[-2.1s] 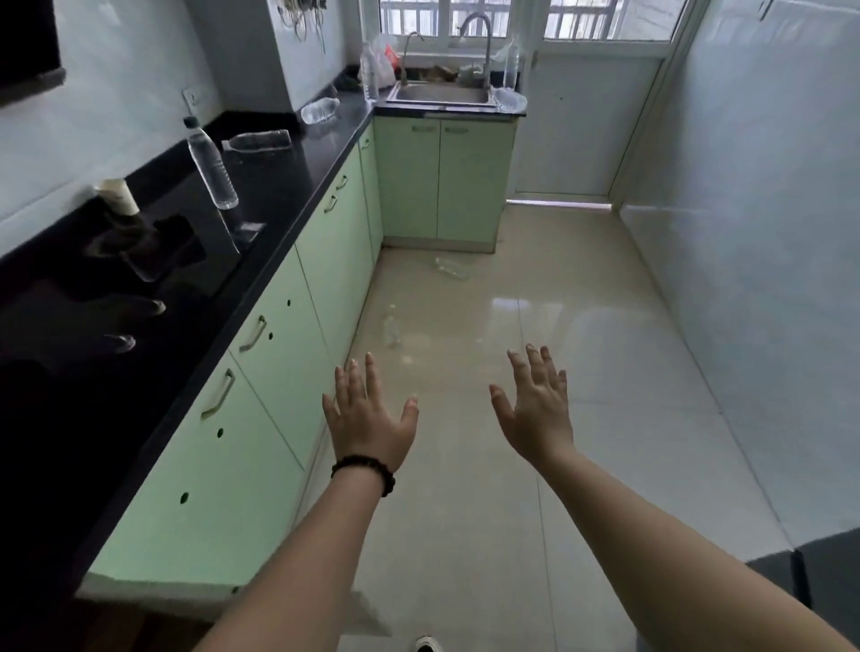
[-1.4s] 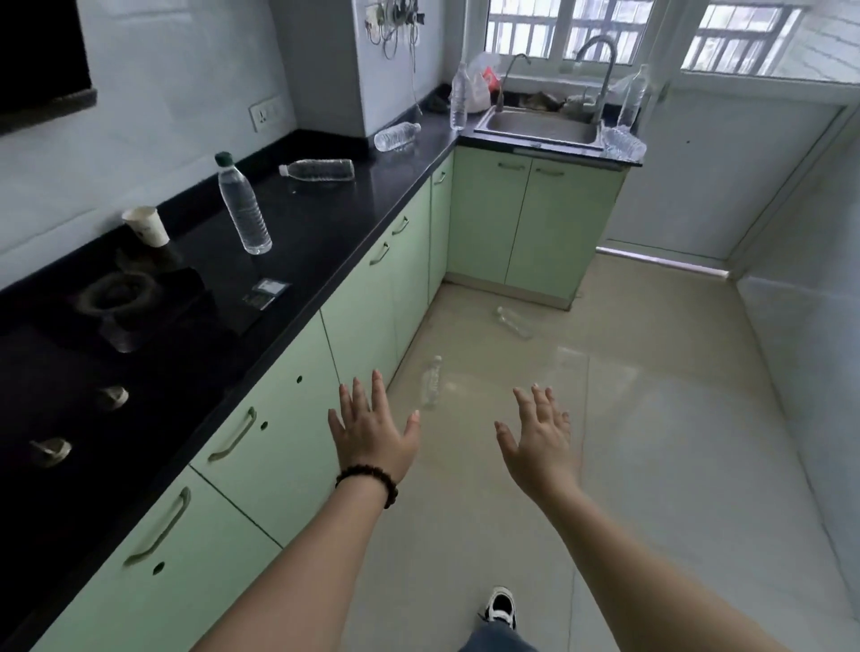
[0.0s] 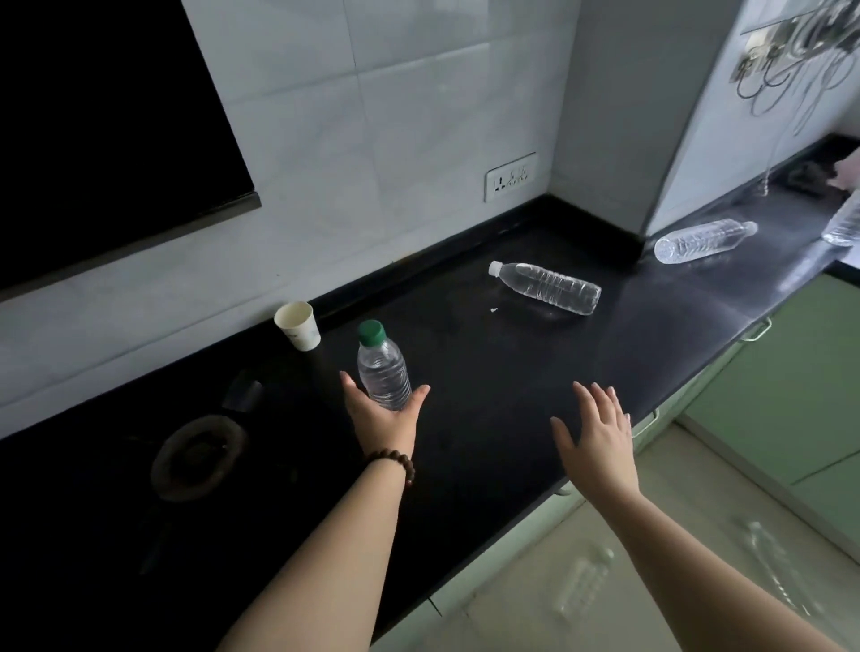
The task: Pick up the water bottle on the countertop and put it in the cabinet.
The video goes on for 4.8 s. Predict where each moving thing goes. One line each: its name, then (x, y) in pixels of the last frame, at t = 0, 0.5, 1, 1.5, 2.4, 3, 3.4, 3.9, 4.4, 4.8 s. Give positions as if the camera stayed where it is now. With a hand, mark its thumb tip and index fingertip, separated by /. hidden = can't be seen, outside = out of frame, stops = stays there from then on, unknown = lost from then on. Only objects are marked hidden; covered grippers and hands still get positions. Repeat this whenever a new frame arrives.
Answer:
clear water bottle with green cap: (383, 370) (440, 380) (643, 465) (596, 589) (542, 587) (626, 616) (646, 630) outside hidden hidden
clear water bottle with white cap: (585, 585) (585, 585) (585, 585) (585, 585) (583, 581) (723, 599) (812, 594) outside outside hidden
left hand: (429, 385)/(347, 370) (470, 380)/(441, 372) (687, 477)/(645, 463) (622, 591)/(591, 581) (561, 592)/(545, 582) (653, 622)/(625, 613) (682, 620)/(644, 622) outside unknown
right hand: (555, 414)/(579, 381) (580, 413)/(600, 380) (694, 471)/(707, 431) (655, 568)/(674, 546) (579, 577)/(601, 552) (716, 603)/(729, 536) (804, 606)/(803, 505) outside outside unknown

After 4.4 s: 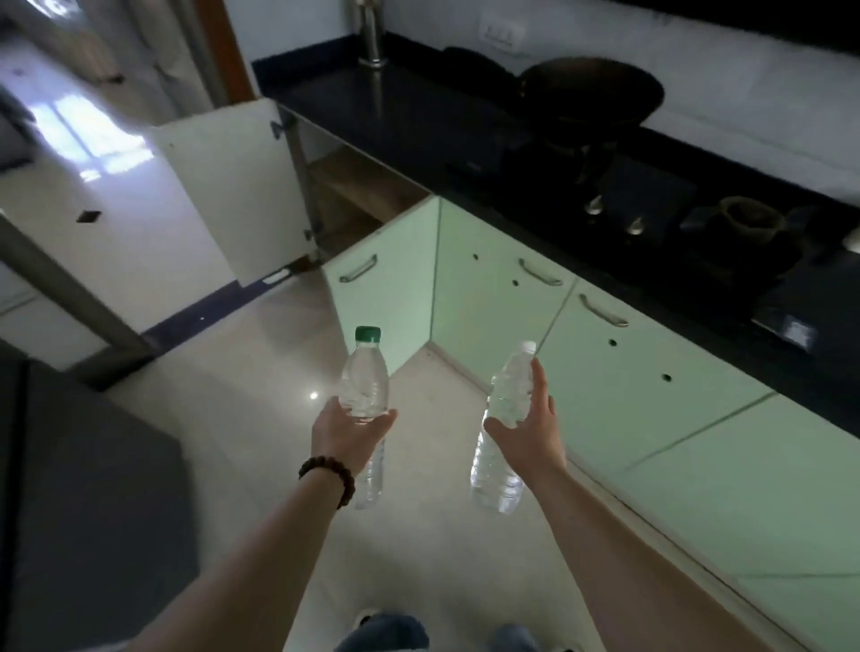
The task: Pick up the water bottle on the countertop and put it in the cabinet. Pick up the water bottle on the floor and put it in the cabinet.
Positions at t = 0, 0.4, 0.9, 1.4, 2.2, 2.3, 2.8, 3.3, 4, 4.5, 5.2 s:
clear water bottle with green cap: (364, 414) (239, 369) (218, 219) (259, 184) (291, 178) (306, 183) (345, 175) (341, 170) (341, 163) hidden hidden
clear water bottle with white cap: (507, 428) (348, 347) (296, 217) (307, 186) (314, 183) (326, 190) (356, 185) (349, 174) (349, 166) (322, 149) hidden
left hand: (393, 410)/(364, 406) (264, 359)/(243, 363) (242, 219)/(224, 212) (275, 180)/(266, 181) (294, 183)/(295, 182) (310, 188)/(310, 185) (350, 171)/(353, 171) (339, 198)/(351, 167) (339, 179)/(344, 156) (313, 162)/(318, 144) (288, 111)/(305, 103)
right hand: (486, 419)/(535, 360) (328, 346)/(363, 284) (280, 209)/(317, 170) (299, 182)/(333, 154) (311, 179)/(342, 173) (324, 184)/(347, 180) (352, 174)/(364, 180) (333, 187)/(353, 169) (341, 176)/(354, 159) (314, 159)/(334, 153) (299, 121)/(328, 122)

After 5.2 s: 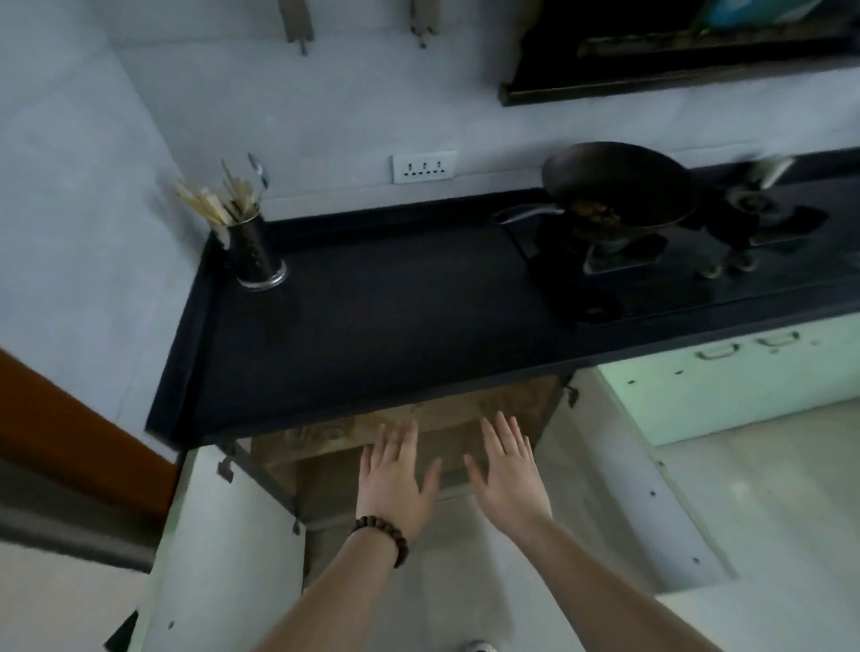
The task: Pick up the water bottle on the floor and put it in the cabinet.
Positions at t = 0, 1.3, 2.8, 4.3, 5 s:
left hand: (436, 454)/(410, 415) outside outside outside outside
right hand: (466, 448)/(487, 409) outside outside outside outside

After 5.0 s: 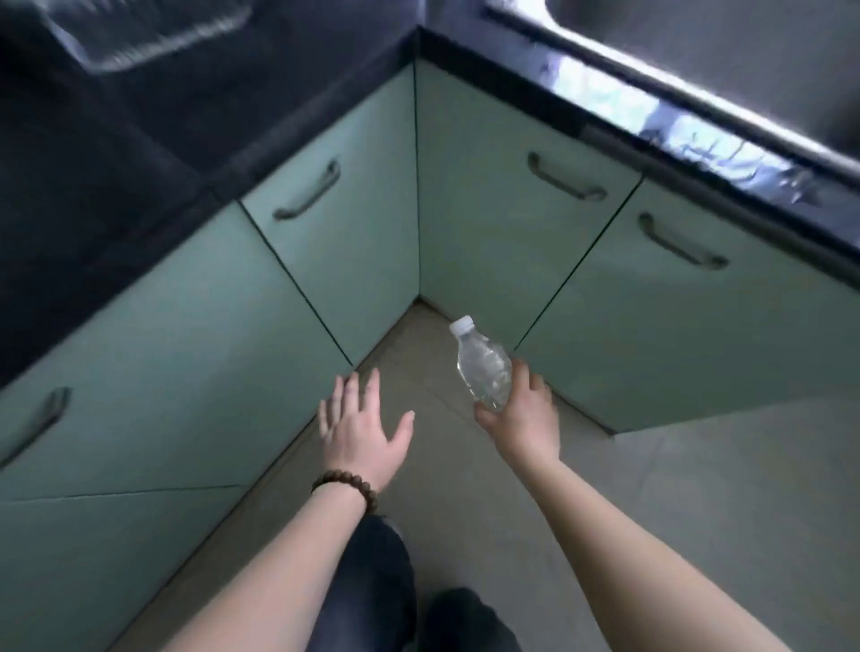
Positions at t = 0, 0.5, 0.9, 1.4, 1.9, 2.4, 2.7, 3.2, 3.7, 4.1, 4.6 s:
clear water bottle with white cap: (500, 390) (361, 280) (26, 106) outside outside outside outside outside hidden hidden hidden
left hand: (408, 405)/(370, 364) (65, 321)/outside outside outside outside outside outside outside unknown
right hand: (476, 406)/(511, 364) (336, 296)/(396, 190) (28, 142)/(89, 26) outside outside outside outside outside unknown

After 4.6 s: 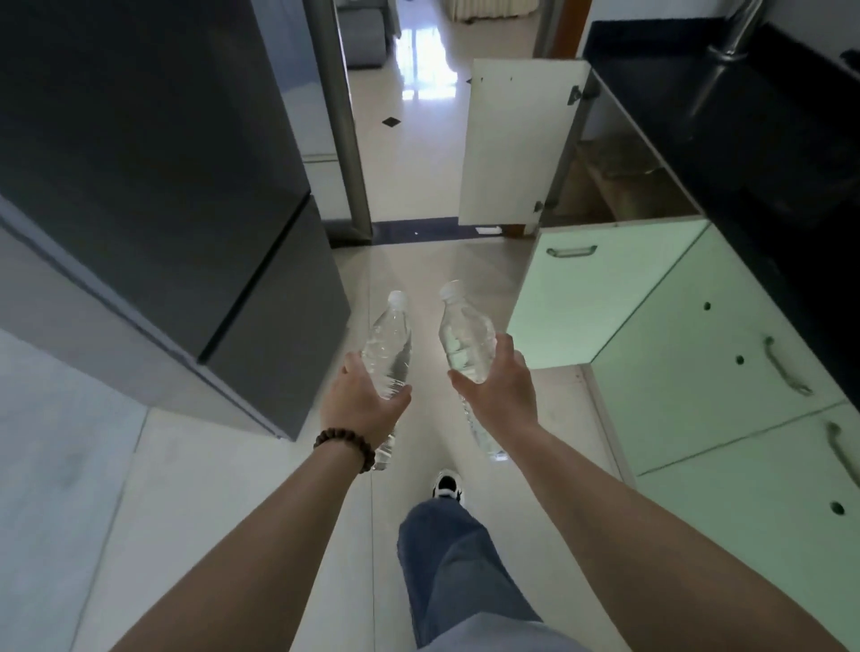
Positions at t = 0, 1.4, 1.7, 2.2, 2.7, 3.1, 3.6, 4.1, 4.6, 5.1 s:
clear water bottle with white cap: (474, 370) (564, 139) (586, 139) (600, 184) (636, 198) (633, 192) (629, 183) (634, 179) (619, 165) (619, 165)
clear water bottle with white cap: (386, 378) (530, 97) (561, 95) (586, 145) (623, 172) (618, 171) (617, 167) (622, 164) (612, 135) (612, 135)
left hand: (408, 385)/(369, 363) (533, 119)/(531, 111) (562, 119)/(559, 111) (589, 165)/(586, 160) (637, 182)/(632, 183) (624, 185)/(631, 186) (604, 194)/(630, 177) (616, 189)/(641, 172) (598, 160)/(615, 150) (582, 116)/(602, 115)
right hand: (451, 368)/(492, 334) (556, 130)/(584, 139) (580, 131)/(602, 141) (598, 175)/(617, 188) (639, 185)/(644, 196) (634, 185)/(639, 189) (608, 192)/(634, 176) (616, 188)/(644, 173) (609, 166)/(631, 166) (592, 122)/(613, 133)

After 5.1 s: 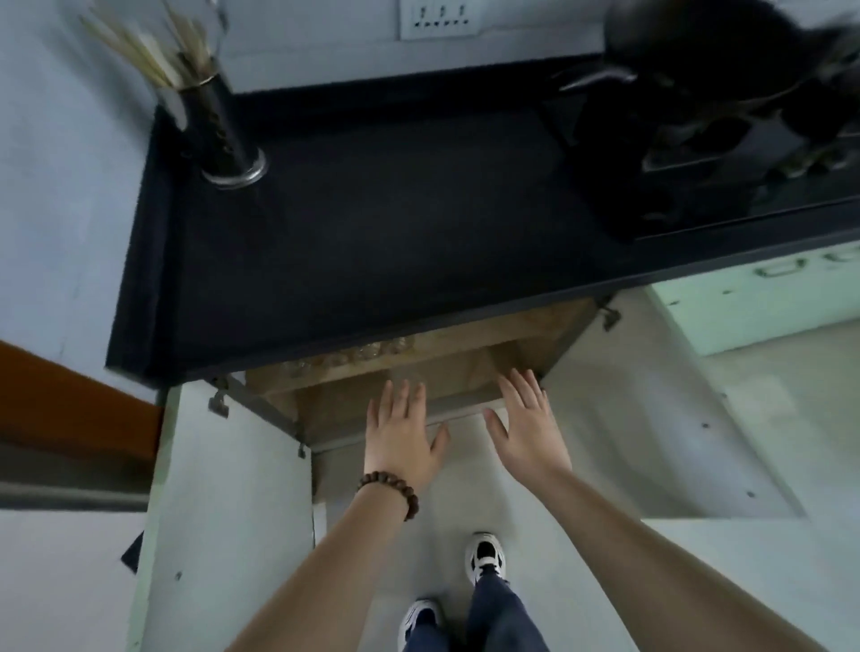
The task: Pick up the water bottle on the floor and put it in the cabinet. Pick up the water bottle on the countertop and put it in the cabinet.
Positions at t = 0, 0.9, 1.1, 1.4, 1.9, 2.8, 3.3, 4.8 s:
left hand: (445, 417)/(417, 376) outside outside outside outside outside outside outside
right hand: (488, 403)/(503, 369) outside outside outside outside outside outside outside

